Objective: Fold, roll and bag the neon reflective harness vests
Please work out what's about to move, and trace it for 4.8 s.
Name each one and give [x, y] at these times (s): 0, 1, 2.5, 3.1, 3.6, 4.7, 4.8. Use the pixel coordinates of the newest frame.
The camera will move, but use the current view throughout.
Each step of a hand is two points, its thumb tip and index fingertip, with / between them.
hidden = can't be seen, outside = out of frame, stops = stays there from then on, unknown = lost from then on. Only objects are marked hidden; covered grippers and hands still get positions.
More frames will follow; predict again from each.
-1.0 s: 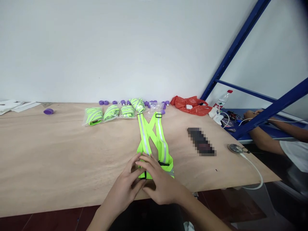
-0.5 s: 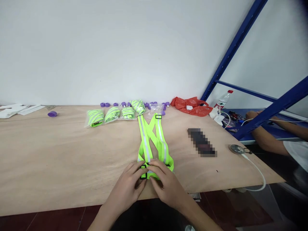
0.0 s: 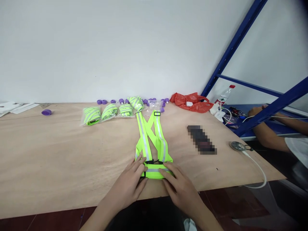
neon reflective harness vest: [154, 149] [153, 163] [151, 157] [149, 159] [152, 165] [156, 165] [156, 165]
left hand: [144, 177]/[149, 173] [143, 196]/[149, 186] [142, 174]/[149, 162] [148, 188]/[148, 168] [150, 206]/[148, 175] [151, 205]/[158, 175] [150, 206]/[158, 173]
right hand: [167, 178]/[158, 171] [173, 195]/[161, 188] [162, 169]/[162, 168] [163, 171]/[156, 162] [159, 203]/[157, 173] [165, 192]/[159, 180] [166, 193]/[160, 180]

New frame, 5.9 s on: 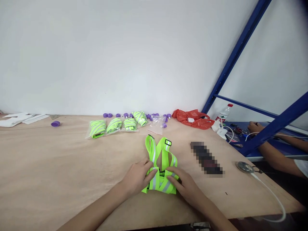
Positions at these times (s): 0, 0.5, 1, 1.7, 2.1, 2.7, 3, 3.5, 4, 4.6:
neon reflective harness vest: [160, 168] [159, 167] [161, 168] [160, 167] [159, 170] [157, 164] [157, 158] stops
left hand: [155, 169]/[152, 172] [157, 169]/[151, 172] [154, 190]/[156, 173] [156, 186]/[159, 169] [155, 192]/[158, 169] [151, 168]/[153, 172] [152, 149]/[151, 156] [150, 160]/[152, 154] [150, 157]/[153, 153] [153, 165]/[154, 158]
right hand: [168, 174]/[165, 170] [169, 174]/[165, 174] [168, 191]/[163, 179] [167, 192]/[162, 178] [170, 195]/[164, 178] [166, 180]/[160, 170] [164, 158]/[161, 162] [163, 154]/[160, 154] [162, 157]/[158, 155] [161, 164]/[157, 158]

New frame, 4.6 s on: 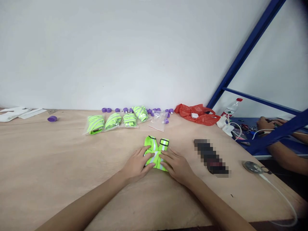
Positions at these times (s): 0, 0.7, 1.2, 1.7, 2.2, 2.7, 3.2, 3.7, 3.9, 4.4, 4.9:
neon reflective harness vest: [156, 155] [159, 150] [159, 149] [158, 145] [158, 144] [159, 143] [160, 144] [160, 143] [162, 139] [161, 140] [162, 142]
left hand: [154, 163]/[155, 156] [158, 159]/[153, 153] [157, 143]/[155, 144] [155, 137]/[151, 137] [155, 136]/[150, 139] [157, 137]/[152, 137] [159, 138]/[155, 136] [159, 137]/[154, 131] [158, 135]/[154, 130] [158, 137]/[158, 133] [161, 138]/[159, 134]
right hand: [162, 162]/[158, 157] [162, 157]/[160, 153] [162, 146]/[163, 148] [161, 139]/[160, 137] [161, 138]/[162, 139] [163, 137]/[164, 131] [161, 145]/[161, 138] [163, 141]/[163, 135] [165, 138]/[166, 133] [164, 140]/[164, 132] [163, 138]/[166, 135]

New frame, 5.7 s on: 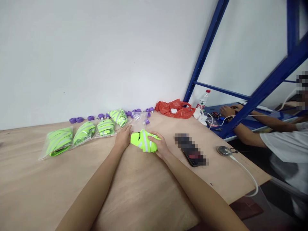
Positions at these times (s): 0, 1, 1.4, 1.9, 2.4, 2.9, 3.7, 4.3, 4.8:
neon reflective harness vest: [144, 141] [144, 140] [153, 135] [151, 138] [148, 141] [153, 139] [158, 131] [157, 132] [156, 134]
clear plastic zip bag: [138, 121] [138, 119] [135, 119] [129, 121] [129, 122] [138, 121] [137, 125] [134, 124] [134, 122]
left hand: [132, 133]/[133, 125] [134, 132]/[136, 124] [139, 133]/[145, 127] [142, 134]/[146, 128] [139, 128]/[141, 125] [147, 133]/[146, 137] [147, 138]/[144, 144] [151, 145]/[151, 131] [143, 128]/[140, 131]
right hand: [148, 137]/[150, 134] [148, 136]/[151, 134] [156, 131]/[159, 131] [152, 133]/[155, 132] [148, 137]/[151, 135] [153, 133]/[156, 132] [164, 127]/[164, 126] [162, 128]/[163, 128] [160, 130]/[161, 129]

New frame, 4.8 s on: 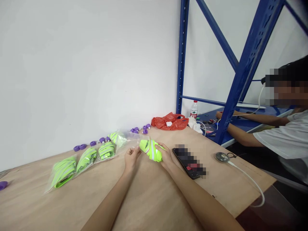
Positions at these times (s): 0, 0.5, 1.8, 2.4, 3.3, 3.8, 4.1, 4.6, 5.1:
neon reflective harness vest: [151, 150] [148, 155] [147, 154] [141, 150] [136, 147] [133, 144] [122, 143] [134, 145] [140, 151]
clear plastic zip bag: [130, 142] [133, 144] [137, 147] [133, 146] [135, 145] [134, 145] [123, 144] [137, 150] [140, 153]
left hand: [139, 146]/[138, 149] [142, 146]/[143, 147] [152, 153]/[149, 149] [147, 151]/[144, 147] [148, 153]/[146, 149] [145, 153]/[144, 151] [133, 148]/[130, 146] [140, 155]/[141, 153] [138, 151]/[140, 163]
right hand: [154, 146]/[156, 144] [150, 149]/[153, 147] [151, 148]/[155, 147] [149, 150]/[149, 146] [147, 152]/[146, 151] [145, 156]/[143, 151] [149, 149]/[149, 151] [146, 151]/[147, 153] [148, 151]/[151, 156]

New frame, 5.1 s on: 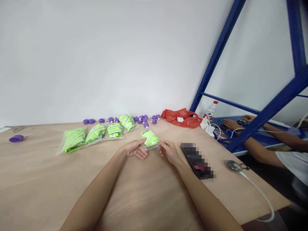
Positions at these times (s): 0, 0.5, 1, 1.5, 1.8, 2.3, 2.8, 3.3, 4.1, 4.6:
neon reflective harness vest: [150, 139] [150, 138] [150, 138] [150, 139] [150, 139] [150, 138] [146, 133] stops
clear plastic zip bag: [150, 141] [150, 140] [150, 140] [150, 140] [151, 140] [151, 139] [146, 134] stops
left hand: [148, 138]/[148, 151] [146, 147]/[144, 146] [144, 148]/[143, 141] [144, 147]/[142, 141] [149, 144]/[148, 134] [151, 148]/[151, 135] [148, 144]/[149, 133] [148, 147]/[151, 136] [150, 146]/[148, 135] [140, 158]/[138, 150]
right hand: [159, 141]/[160, 147] [157, 144]/[159, 149] [159, 146]/[160, 148] [160, 146]/[161, 149] [161, 147]/[163, 151] [160, 145]/[159, 144] [150, 150]/[149, 140] [150, 149]/[150, 140] [152, 148]/[153, 139] [153, 148]/[153, 142]

